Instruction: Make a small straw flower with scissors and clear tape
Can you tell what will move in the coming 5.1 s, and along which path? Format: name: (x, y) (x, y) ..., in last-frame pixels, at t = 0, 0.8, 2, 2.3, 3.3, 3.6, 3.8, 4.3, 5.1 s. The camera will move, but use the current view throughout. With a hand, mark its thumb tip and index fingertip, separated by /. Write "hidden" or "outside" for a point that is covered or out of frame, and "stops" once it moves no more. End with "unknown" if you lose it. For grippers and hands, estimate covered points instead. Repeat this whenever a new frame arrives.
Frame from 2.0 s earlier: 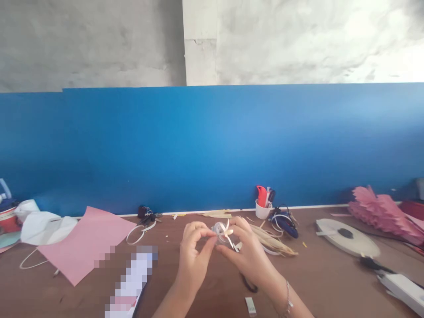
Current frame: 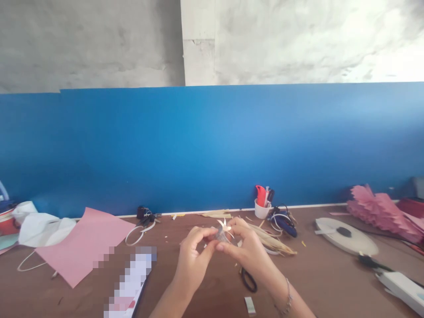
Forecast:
small straw flower: (224, 227) (221, 232) (219, 233) (216, 231) (213, 231) (211, 231) (212, 231) (209, 231) (209, 241)
roll of clear tape: (222, 237) (222, 241) (222, 242) (223, 236) (221, 239) (223, 239) (223, 239) (221, 239) (216, 255)
black-handled scissors: (246, 275) (246, 275) (246, 275) (246, 275) (246, 275) (246, 275) (246, 275) (246, 275) (244, 260)
left hand: (215, 240)/(219, 236) (215, 235)/(215, 246) (210, 239)/(216, 241) (214, 237)/(216, 246) (208, 236)/(212, 242) (210, 234)/(212, 242) (210, 235)/(215, 242) (209, 236)/(213, 242) (211, 246)/(212, 255)
right hand: (216, 242)/(226, 245) (215, 248)/(228, 248) (215, 250)/(227, 248) (215, 246)/(227, 246) (217, 249)/(228, 248) (219, 242)/(224, 246) (218, 239)/(219, 249) (217, 242)/(222, 253) (252, 270)/(243, 259)

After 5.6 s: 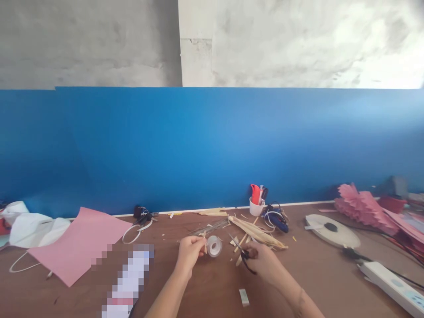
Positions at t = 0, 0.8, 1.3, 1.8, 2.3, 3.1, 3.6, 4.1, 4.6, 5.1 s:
small straw flower: (203, 237) (203, 231) (205, 232) (197, 225) (205, 221) (216, 241) (223, 232) (223, 216) (223, 216) (226, 215)
straw flower with long stem: hidden hidden hidden hidden hidden hidden hidden (181, 243) (207, 211) (211, 211)
roll of clear tape: (213, 246) (216, 239) (219, 240) (215, 247) (214, 250) stops
black-handled scissors: (242, 254) (224, 273) (223, 271) (229, 275) (225, 274) stops
left hand: (206, 239)/(208, 244) (207, 234)/(209, 238) (209, 235)/(211, 241) (201, 228)/(202, 232) (204, 224)/(208, 229) (211, 243)/(216, 250) (205, 235)/(212, 235) (180, 262)/(176, 261) (211, 232)/(211, 238) (219, 234)/(220, 236)
right hand: (248, 264)/(241, 255) (218, 280)/(215, 276) (217, 277)/(213, 273) (229, 290)/(228, 277) (238, 281)/(230, 279) (217, 244)/(215, 252) (221, 235)/(220, 245) (219, 224)/(221, 232) (220, 226)/(223, 237) (222, 226)/(224, 233)

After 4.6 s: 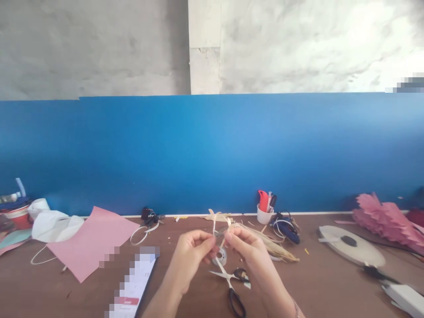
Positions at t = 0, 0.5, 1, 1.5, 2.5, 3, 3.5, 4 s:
small straw flower: (229, 223) (233, 221) (234, 223) (234, 232) (220, 228) (239, 232) (236, 240) (239, 231)
left hand: (216, 238)/(217, 244) (225, 241)/(226, 242) (228, 252)/(223, 250) (227, 244)/(221, 239) (228, 243)/(217, 221) (225, 240)/(214, 223) (219, 236)/(219, 241) (228, 248)/(224, 248)
right hand: (227, 232)/(229, 244) (228, 233)/(230, 240) (229, 233)/(233, 243) (228, 240)/(230, 249) (223, 242)/(222, 248) (225, 236)/(222, 241) (229, 240)/(224, 247) (224, 243)/(224, 255)

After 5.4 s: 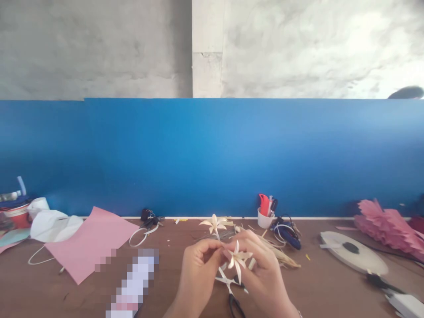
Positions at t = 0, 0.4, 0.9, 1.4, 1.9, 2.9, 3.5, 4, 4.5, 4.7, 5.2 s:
small straw flower: (236, 258) (210, 226) (216, 218) (236, 233) (236, 236) (237, 233) (240, 234) (240, 238) (237, 238) (233, 233) (236, 236)
straw flower with long stem: (215, 223) (194, 210) (196, 210) (219, 217) (218, 215) (217, 214) (225, 218) (229, 223) (223, 229) (217, 221) (221, 217)
left hand: (230, 248)/(232, 252) (210, 230)/(212, 235) (209, 229)/(210, 235) (226, 241)/(226, 245) (227, 241)/(227, 242) (227, 243)/(228, 249) (228, 245)/(230, 245) (227, 247)/(231, 243) (224, 244)/(230, 244) (227, 244)/(228, 248) (228, 243)/(227, 238)
right hand: (229, 253)/(226, 258) (223, 254)/(221, 258) (217, 263)/(218, 270) (228, 235)/(227, 238) (228, 240)/(228, 245) (225, 244)/(224, 239) (226, 241)/(228, 249) (227, 244)/(228, 255) (226, 244)/(227, 256) (223, 243)/(223, 245) (228, 241)/(231, 255)

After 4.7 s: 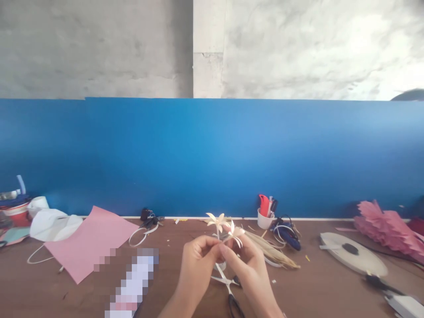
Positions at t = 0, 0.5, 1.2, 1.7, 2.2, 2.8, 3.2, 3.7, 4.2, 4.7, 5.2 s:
small straw flower: (233, 233) (236, 237) (233, 234) hidden hidden (224, 227) (222, 223) (238, 240) (232, 234) (231, 235) (235, 232)
straw flower with long stem: (217, 221) (221, 217) (211, 217) (220, 218) (218, 234) (196, 220) (195, 218) (210, 222) (226, 225) (226, 227) (217, 223)
left hand: (227, 244)/(228, 248) (227, 243)/(227, 239) (222, 239)/(223, 249) (214, 241)/(217, 246) (220, 251)/(227, 257) (215, 235)/(216, 242) (213, 233)/(213, 238) (226, 246)/(224, 258) (230, 246)/(230, 258) (231, 248)/(228, 255) (227, 245)/(226, 253)
right hand: (223, 244)/(222, 245) (228, 241)/(231, 255) (224, 242)/(226, 247) (224, 250)/(221, 241) (228, 248)/(221, 249) (213, 249)/(214, 259) (208, 253)/(210, 258) (224, 252)/(220, 245) (227, 250)/(228, 250) (227, 247)/(228, 249) (228, 239)/(230, 245)

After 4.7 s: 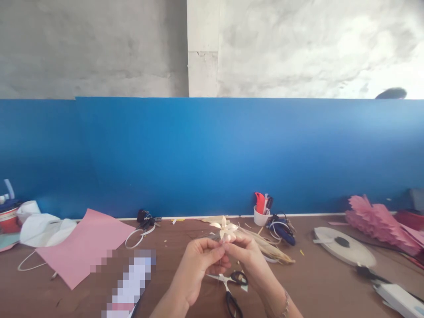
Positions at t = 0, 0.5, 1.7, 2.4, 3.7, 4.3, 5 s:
small straw flower: (227, 233) (231, 230) (232, 228) (242, 238) (242, 234) (243, 233) (234, 229)
straw flower with long stem: (222, 225) (214, 222) (215, 223) (220, 223) (222, 222) (224, 221) (214, 219)
left hand: (227, 246)/(225, 253) (224, 243)/(222, 252) (224, 243)/(223, 257) (229, 253)/(226, 262) (230, 250)/(226, 259) (231, 248)/(228, 258) (220, 242)/(222, 247)
right hand: (223, 245)/(224, 248) (224, 237)/(226, 243) (220, 237)/(224, 246) (224, 240)/(222, 245) (223, 237)/(228, 241) stops

